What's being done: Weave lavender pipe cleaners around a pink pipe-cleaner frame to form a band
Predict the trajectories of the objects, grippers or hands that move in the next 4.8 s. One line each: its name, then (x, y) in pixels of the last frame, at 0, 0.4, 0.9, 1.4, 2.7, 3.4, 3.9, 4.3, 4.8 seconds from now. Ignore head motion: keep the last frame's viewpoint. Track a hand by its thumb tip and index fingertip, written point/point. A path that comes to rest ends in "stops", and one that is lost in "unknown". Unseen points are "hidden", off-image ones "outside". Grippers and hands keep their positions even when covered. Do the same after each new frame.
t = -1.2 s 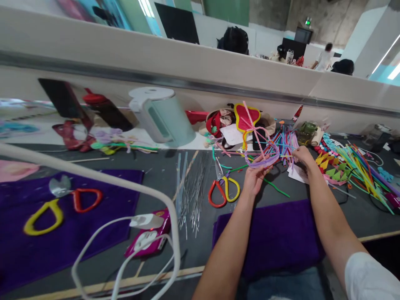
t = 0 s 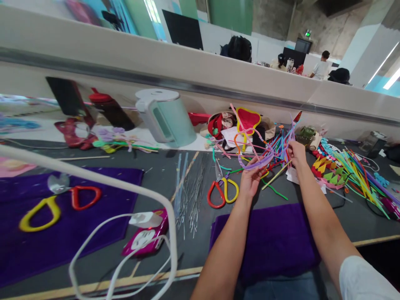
pink pipe-cleaner frame with lavender woven band: (260, 158) (263, 161) (265, 184) (260, 183) (274, 191) (277, 196) (282, 197) (285, 225) (282, 233)
lavender pipe cleaner: (291, 133) (295, 144) (306, 168) (309, 167) (310, 178) (311, 182) (311, 178) (312, 182) (314, 186)
left hand: (260, 168)/(258, 158) (263, 171)/(262, 160) (266, 192)/(263, 180) (262, 194)/(256, 182) (263, 191)/(251, 179) (263, 190)/(262, 184) (274, 194)/(275, 194) (276, 223)/(278, 221) (272, 230)/(271, 228)
right hand: (289, 141)/(289, 144) (301, 155)/(303, 150) (314, 180)/(311, 181) (314, 186)/(314, 188) (291, 190)/(291, 187) (290, 190)/(291, 189) (298, 188)/(296, 188) unknown

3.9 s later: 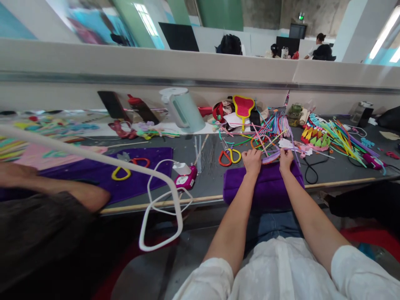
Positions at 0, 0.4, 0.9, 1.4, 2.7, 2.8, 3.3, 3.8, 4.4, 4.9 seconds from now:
pink pipe-cleaner frame with lavender woven band: (270, 156) (272, 172) (270, 179) (270, 178) (269, 177) (269, 177) (270, 178) (271, 176) (273, 177) (275, 177)
left hand: (263, 153)/(264, 154) (265, 171)/(267, 171) (262, 175)/(262, 176) (261, 172)/(260, 173) (266, 166)/(265, 165) (267, 166)/(266, 165) (269, 169)/(267, 165) (275, 184)/(272, 170) (276, 185)/(275, 173) (277, 185)/(272, 176)

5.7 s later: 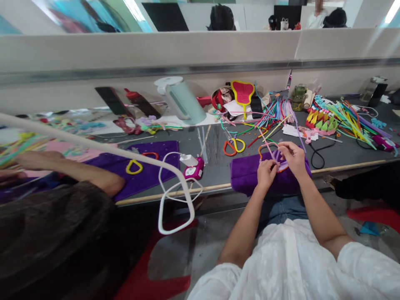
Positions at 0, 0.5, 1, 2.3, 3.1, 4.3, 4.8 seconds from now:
pink pipe-cleaner frame with lavender woven band: (279, 164) (276, 164) (277, 165) (273, 143) stops
lavender pipe cleaner: (298, 133) (298, 136) (286, 155) (276, 141) stops
left hand: (278, 165)/(279, 165) (277, 166)/(279, 165) (276, 164)/(276, 165) (268, 140)/(267, 143) (269, 142)/(268, 144) (263, 140)/(263, 142) (262, 140)/(262, 143)
right hand: (282, 148)/(279, 147) (279, 159)/(279, 158) (280, 160)/(279, 162) (282, 138)/(282, 140) (284, 139)/(286, 141) (284, 140)/(286, 138) (285, 140)/(287, 138)

